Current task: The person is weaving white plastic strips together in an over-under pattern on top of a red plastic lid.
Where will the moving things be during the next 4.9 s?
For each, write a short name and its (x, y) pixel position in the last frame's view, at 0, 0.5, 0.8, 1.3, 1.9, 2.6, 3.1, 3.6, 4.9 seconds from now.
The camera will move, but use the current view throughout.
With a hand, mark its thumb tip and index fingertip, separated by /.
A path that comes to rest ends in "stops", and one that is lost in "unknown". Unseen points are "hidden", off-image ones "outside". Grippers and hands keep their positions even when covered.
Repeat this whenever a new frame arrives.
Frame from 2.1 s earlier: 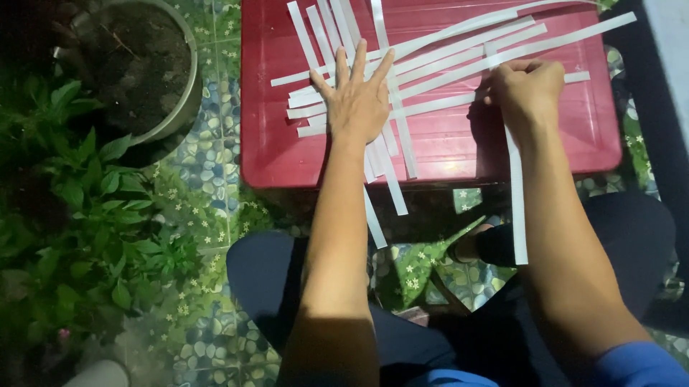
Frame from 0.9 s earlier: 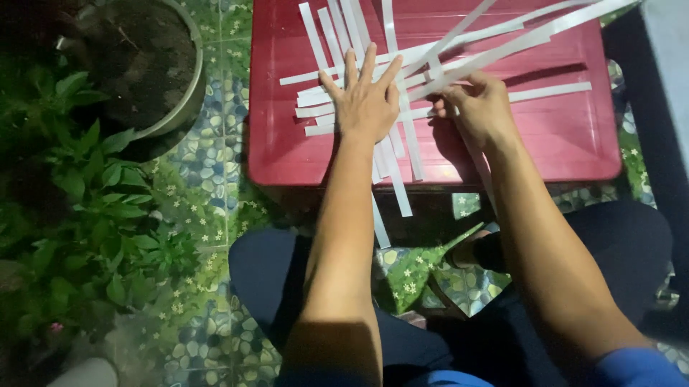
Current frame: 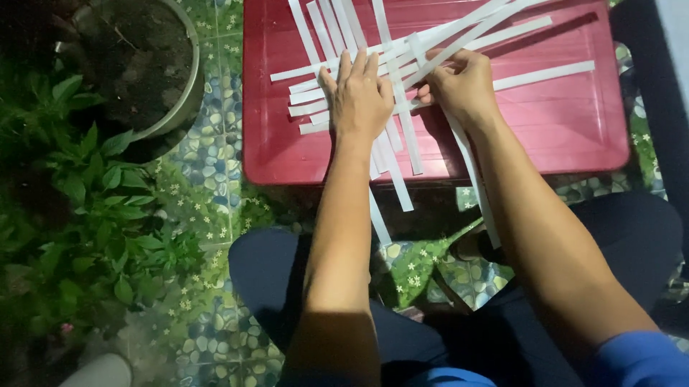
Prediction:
single white plastic strip: (462, 142) (429, 81) (432, 90) (472, 130) (469, 127) (470, 129) (469, 128) (476, 126) (486, 108)
left hand: (380, 80)/(374, 52) (383, 75)/(372, 46) (382, 82)/(394, 42) (384, 83)/(396, 47) (387, 80)/(396, 48) (389, 80)/(396, 44) (388, 79)/(395, 44) (388, 79)/(394, 44) (388, 77)/(383, 41)
right hand: (427, 68)/(422, 63) (425, 87)/(426, 81) (440, 92)/(452, 76) (425, 33)/(417, 24) (424, 35)/(414, 34) (420, 28)/(418, 26) (409, 27)/(425, 44) (408, 35)/(407, 37) (489, 140)/(495, 127)

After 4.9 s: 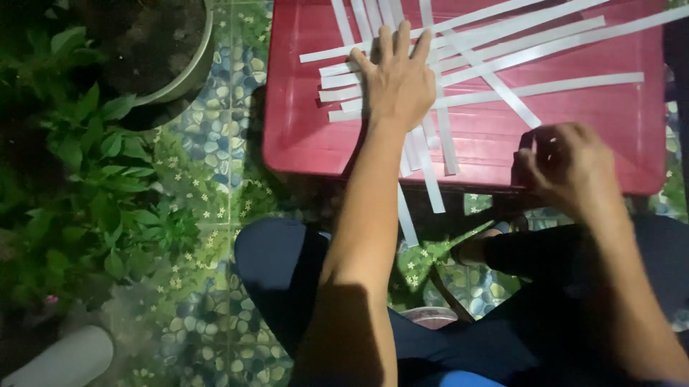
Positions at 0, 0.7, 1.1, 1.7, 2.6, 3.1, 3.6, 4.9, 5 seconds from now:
single white plastic strip: (527, 116) (509, 111) (470, 98) (460, 86) (460, 75) (458, 48) (455, 45) (460, 108) (460, 108)
left hand: (426, 70)/(426, 30) (421, 67)/(420, 30) (421, 67)/(419, 30) (422, 67)/(418, 30) (420, 67)/(419, 29) (405, 67)/(405, 24) (354, 10)/outside (320, 67)/(305, 36) (320, 69)/(307, 38)
right hand: (527, 150)/(534, 137) (511, 128)/(516, 124) (464, 111)/(469, 113) (455, 105)/(460, 94) (453, 92)/(453, 84) (441, 82)/(446, 65) (435, 87)/(438, 71) (362, 129)/(352, 119) (355, 141)/(345, 127)

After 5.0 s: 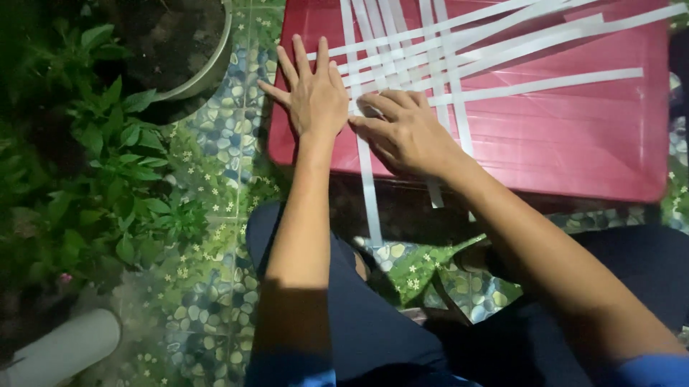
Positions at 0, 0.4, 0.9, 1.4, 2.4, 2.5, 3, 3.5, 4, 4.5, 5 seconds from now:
left hand: (333, 67)/(323, 37) (335, 66)/(322, 35) (336, 67)/(325, 35) (334, 65)/(321, 33) (342, 61)/(330, 32) (343, 62)/(332, 32) (348, 66)/(348, 31) (358, 65)/(345, 27) (353, 65)/(344, 26) (353, 72)/(344, 28) (351, 61)/(338, 28)
right hand: (363, 135)/(355, 121) (370, 135)/(363, 123) (377, 133)/(373, 123) (377, 128)/(372, 122) (384, 130)/(367, 114) (385, 130)/(368, 112) (378, 131)/(366, 105) (392, 119)/(389, 93) (400, 123)/(393, 93) (382, 129)/(356, 57) (376, 128)/(346, 41)

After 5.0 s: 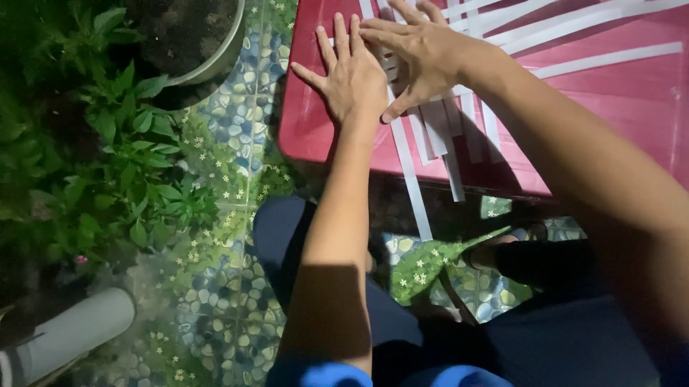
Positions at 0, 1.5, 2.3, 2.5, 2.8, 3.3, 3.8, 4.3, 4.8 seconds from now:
left hand: (365, 50)/(352, 14) (368, 53)/(353, 14) (373, 57)/(361, 19) (374, 57)/(362, 23) (374, 58)/(363, 26) (377, 55)/(366, 37) (374, 61)/(373, 29) (393, 56)/(375, 18) (400, 46)/(389, 9)
right hand: (389, 122)/(360, 29) (393, 119)/(362, 31) (412, 108)/(391, 23) (414, 107)/(394, 9) (410, 108)/(398, 10) (415, 110)/(404, 22) (417, 110)/(404, 28) (417, 112)/(404, 29) (424, 109)/(413, 17)

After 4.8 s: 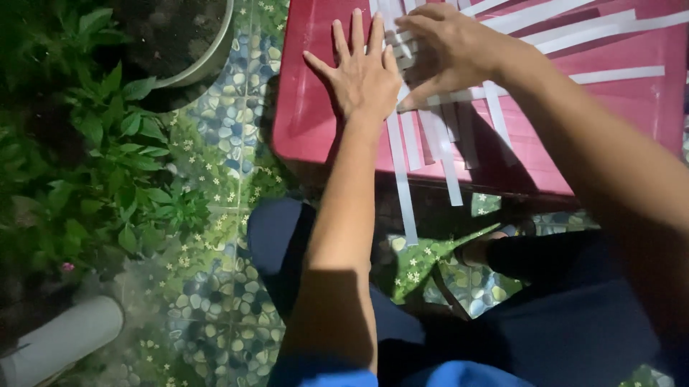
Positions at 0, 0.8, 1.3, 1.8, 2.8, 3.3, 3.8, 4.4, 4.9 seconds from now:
left hand: (389, 47)/(378, 12) (395, 52)/(396, 15) (395, 50)/(396, 13) (392, 50)/(394, 13) (393, 52)/(395, 14) (393, 51)/(394, 11) (391, 48)/(383, 32) (381, 56)/(383, 35) (383, 55)/(384, 29)
right hand: (414, 109)/(401, 19) (424, 112)/(401, 47) (444, 101)/(424, 27) (428, 104)/(419, 32) (459, 110)/(430, 27) (465, 107)/(432, 18) (465, 100)/(435, 16) (468, 100)/(435, 22) (454, 106)/(437, 26)

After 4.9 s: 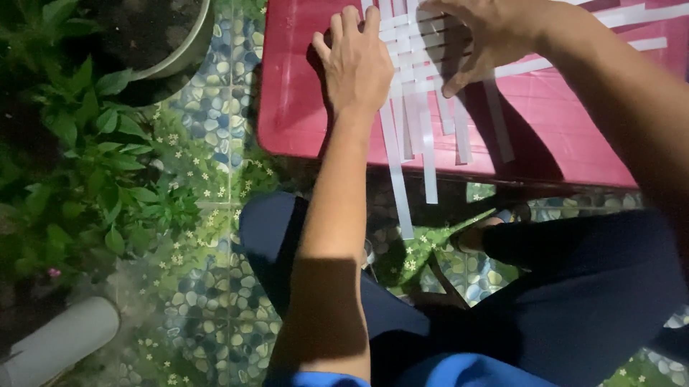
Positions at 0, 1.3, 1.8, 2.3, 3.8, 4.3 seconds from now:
single white plastic strip: (490, 86) (490, 86) (490, 86) (490, 86) (457, 68) (458, 70)
right hand: (450, 94)/(430, 7) (473, 80)/(450, 8) (475, 95)/outside unknown

